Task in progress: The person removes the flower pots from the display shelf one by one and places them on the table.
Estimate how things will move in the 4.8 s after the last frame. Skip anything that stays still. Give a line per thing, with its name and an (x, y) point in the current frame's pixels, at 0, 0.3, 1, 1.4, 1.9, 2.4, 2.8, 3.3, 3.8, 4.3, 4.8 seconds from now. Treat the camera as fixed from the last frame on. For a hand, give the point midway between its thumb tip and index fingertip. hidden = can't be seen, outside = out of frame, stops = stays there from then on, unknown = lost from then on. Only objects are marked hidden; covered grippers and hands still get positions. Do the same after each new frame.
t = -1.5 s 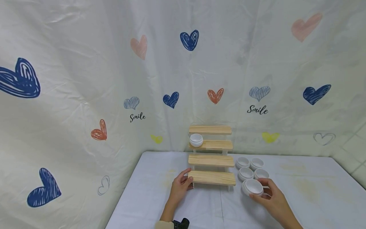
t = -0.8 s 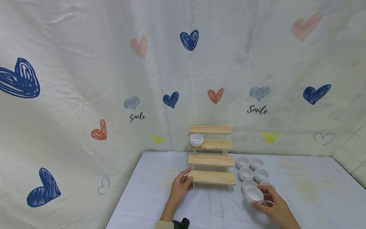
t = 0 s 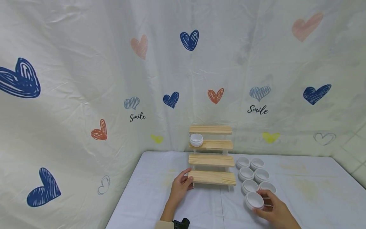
right hand: (260, 202) (260, 204) (261, 204) (260, 205) (260, 205) (265, 197) (248, 172) (222, 147) (208, 141) (203, 139) (201, 140)

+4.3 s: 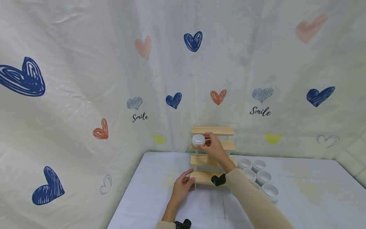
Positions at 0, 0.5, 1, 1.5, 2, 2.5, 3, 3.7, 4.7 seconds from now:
small white flower pot: (198, 141) (198, 141) (199, 141) (199, 141) (201, 141) (204, 140) (205, 140) (206, 140) (208, 144)
right hand: (205, 140) (204, 141) (203, 141) (204, 141) (206, 141) (208, 141) (209, 140) (211, 140) (212, 145)

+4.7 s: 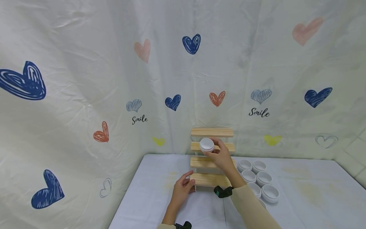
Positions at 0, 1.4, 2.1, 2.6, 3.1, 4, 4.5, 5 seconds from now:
small white flower pot: (207, 146) (216, 154) (225, 160) (230, 162) (235, 164) (242, 170) (248, 173) (254, 179)
right hand: (211, 146) (221, 155) (229, 160) (234, 162) (239, 162) (246, 169) (251, 172) (259, 177)

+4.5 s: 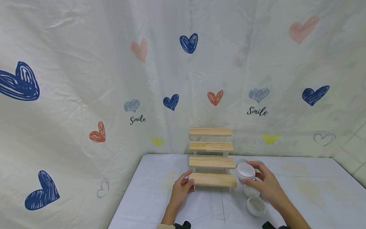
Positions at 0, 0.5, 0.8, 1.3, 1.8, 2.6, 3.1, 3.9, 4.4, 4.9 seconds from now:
small white flower pot: (246, 172) (253, 178) (256, 180) (263, 187) (272, 194) (278, 204) (277, 208) (276, 211) stops
right hand: (249, 171) (257, 176) (260, 179) (267, 186) (276, 193) (282, 201) (282, 207) stops

